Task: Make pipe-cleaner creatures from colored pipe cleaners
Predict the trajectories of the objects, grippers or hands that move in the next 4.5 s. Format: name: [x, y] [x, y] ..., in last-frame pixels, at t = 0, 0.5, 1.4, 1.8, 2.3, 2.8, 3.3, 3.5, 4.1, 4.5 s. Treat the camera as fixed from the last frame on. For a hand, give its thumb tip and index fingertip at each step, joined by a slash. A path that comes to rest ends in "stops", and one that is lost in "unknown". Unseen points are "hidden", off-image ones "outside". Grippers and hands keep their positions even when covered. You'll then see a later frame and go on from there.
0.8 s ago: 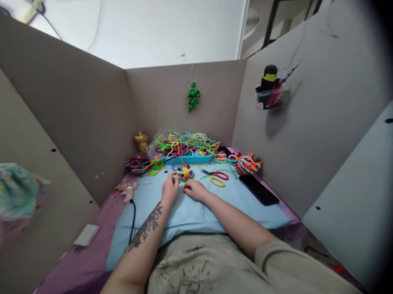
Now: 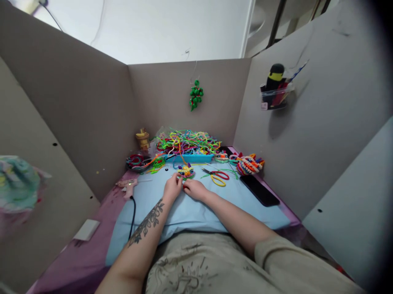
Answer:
red pipe-cleaner piece: [184, 189] [186, 178] [187, 176] [187, 177] [186, 180] [187, 178] [186, 178] [186, 179] [184, 181] [186, 178]
right hand: [185, 189]/[184, 189] [188, 179]/[187, 182] [189, 177]/[188, 175] [188, 178]/[187, 178] stops

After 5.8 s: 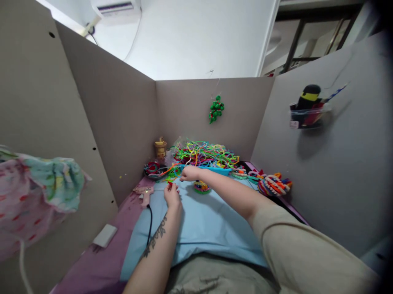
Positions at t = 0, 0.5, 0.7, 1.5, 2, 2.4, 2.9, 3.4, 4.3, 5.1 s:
red pipe-cleaner piece: [170, 185] [188, 181] [192, 184] [203, 181] [203, 187] [208, 188] stops
blue pipe cleaner: hidden [218, 196] [221, 204] [216, 208] [222, 217] [213, 215] [213, 213] [215, 213] stops
left hand: [175, 182]/[173, 184] [194, 183]/[192, 182] [196, 186]/[194, 184] [208, 184]/[204, 183] [207, 190]/[204, 188] stops
right hand: [180, 179]/[185, 179] [209, 184]/[205, 184] [213, 192]/[210, 192] [210, 187]/[206, 180] [212, 188]/[210, 188] [213, 189]/[211, 192] stops

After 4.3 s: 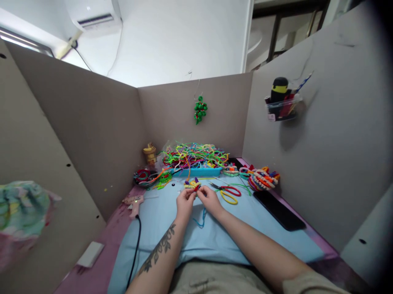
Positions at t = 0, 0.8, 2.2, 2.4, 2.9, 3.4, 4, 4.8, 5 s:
blue pipe cleaner: [203, 219] [204, 219] [206, 220] [205, 219] [216, 220] stops

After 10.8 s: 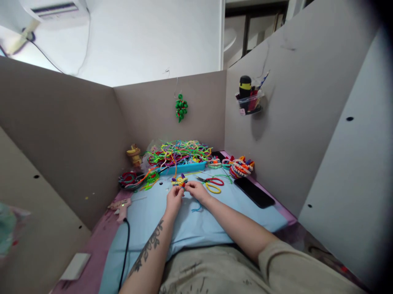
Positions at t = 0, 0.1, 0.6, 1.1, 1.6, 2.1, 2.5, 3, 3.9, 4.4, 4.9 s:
blue pipe cleaner: [200, 208] [199, 208] [199, 207] [198, 206] [198, 207] [198, 207] [199, 206] [199, 206] [198, 204] [200, 201] [199, 198]

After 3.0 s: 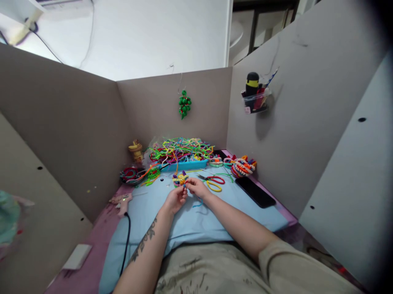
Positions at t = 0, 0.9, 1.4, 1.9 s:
blue pipe cleaner: [200, 203] [198, 201] [200, 199] [200, 195]

